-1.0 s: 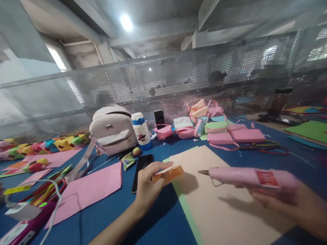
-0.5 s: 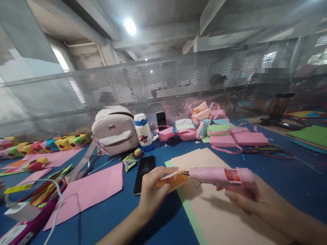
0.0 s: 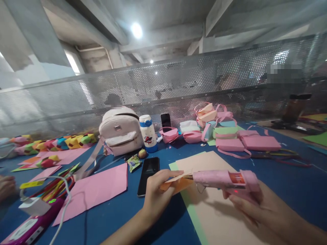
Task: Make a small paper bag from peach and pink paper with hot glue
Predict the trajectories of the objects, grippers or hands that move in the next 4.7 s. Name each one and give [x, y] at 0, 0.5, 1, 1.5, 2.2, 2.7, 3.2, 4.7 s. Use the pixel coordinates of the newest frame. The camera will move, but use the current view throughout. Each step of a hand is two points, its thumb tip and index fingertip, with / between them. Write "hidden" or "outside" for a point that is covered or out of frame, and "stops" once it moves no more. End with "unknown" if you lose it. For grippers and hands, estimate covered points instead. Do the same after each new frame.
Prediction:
right hand: [223, 198]/[212, 186] [224, 195]/[211, 188] [225, 195]/[214, 190] [226, 188]/[228, 198] [224, 189]/[223, 199] [223, 195]/[216, 193] [222, 193]/[215, 192] [226, 194]/[214, 182]

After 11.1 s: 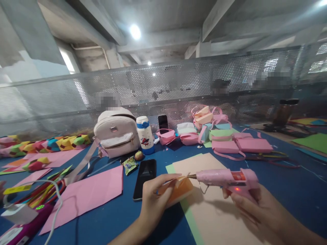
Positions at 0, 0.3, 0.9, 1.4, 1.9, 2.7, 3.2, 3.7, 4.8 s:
pink hot glue gun: [232, 179] [245, 176] [229, 173] [228, 171] [228, 168] [260, 139] [287, 169] stops
peach folded paper bag: [178, 189] [178, 189] [180, 195] [179, 194] [179, 193] [178, 192] [180, 192] [181, 193] [186, 204]
left hand: [173, 181]/[181, 179] [174, 181]/[182, 179] [170, 184]/[180, 179] [171, 184]/[181, 180] [170, 182]/[179, 179] [170, 178]/[176, 177] [172, 177]/[177, 175] [172, 180]/[178, 178] [179, 182]/[177, 187]
right hand: [228, 191]/[226, 191] [241, 188]/[233, 188] [230, 188]/[225, 195] [229, 186]/[223, 192] [230, 182]/[223, 192] [263, 147]/[268, 161] [290, 177]/[282, 176] [263, 186]/[250, 170] [187, 178]/[190, 181]

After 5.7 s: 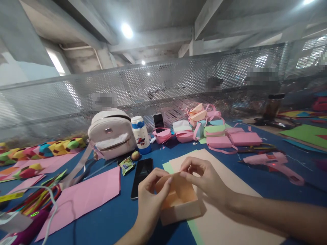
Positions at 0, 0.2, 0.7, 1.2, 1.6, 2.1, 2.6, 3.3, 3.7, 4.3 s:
peach folded paper bag: [180, 199] [180, 199] [167, 182] [172, 185] [174, 186] [174, 187] [173, 186] [173, 186] [174, 187] [169, 186]
left hand: [171, 176]/[171, 183] [173, 177]/[173, 181] [168, 178]/[173, 179] [174, 183]/[176, 182] [175, 183]/[178, 183] [175, 184]/[179, 184] [177, 184]/[177, 183] [177, 184]/[176, 183] [176, 184]/[176, 184] [172, 181]/[175, 181]
right hand: [179, 173]/[183, 175] [180, 172]/[183, 175] [180, 177]/[179, 174] [179, 187]/[179, 182] [180, 186]/[180, 183] [179, 187]/[180, 184] [179, 185]/[178, 183] [180, 183]/[180, 183] [181, 182]/[181, 183] [181, 179]/[180, 180]

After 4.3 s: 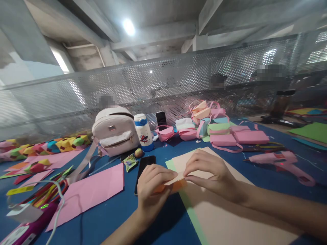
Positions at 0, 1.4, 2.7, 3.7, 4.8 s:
peach folded paper bag: [173, 184] [182, 196] [186, 196] [185, 198] [183, 196]
left hand: [175, 179]/[178, 179] [171, 180]/[181, 178] [172, 180]/[183, 174] [173, 180]/[182, 174] [172, 180]/[180, 176]
right hand: [185, 177]/[184, 178] [185, 173]/[184, 175] [186, 171]/[185, 174] [186, 172]/[184, 173] [187, 164]/[189, 168]

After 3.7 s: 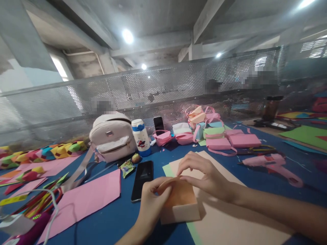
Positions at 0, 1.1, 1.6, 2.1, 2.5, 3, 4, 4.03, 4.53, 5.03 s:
peach folded paper bag: [180, 202] [179, 201] [180, 203] [180, 202] [174, 194] [177, 204] [179, 207] [179, 208] [182, 212] [188, 204]
left hand: [170, 185]/[178, 178] [168, 185]/[176, 181] [167, 190]/[178, 185] [167, 188]/[176, 185] [170, 186]/[178, 182] [169, 189]/[178, 189] [172, 183]/[172, 195] [172, 183]/[171, 195] [181, 182]/[177, 193] [195, 179]/[196, 173]
right hand: [181, 176]/[179, 177] [182, 168]/[184, 172] [180, 174]/[183, 178] [182, 165]/[185, 169] [177, 179]/[176, 180] [169, 180]/[172, 184] [168, 174]/[171, 178] [168, 174]/[170, 177] [183, 158]/[185, 163] [202, 183]/[191, 174]

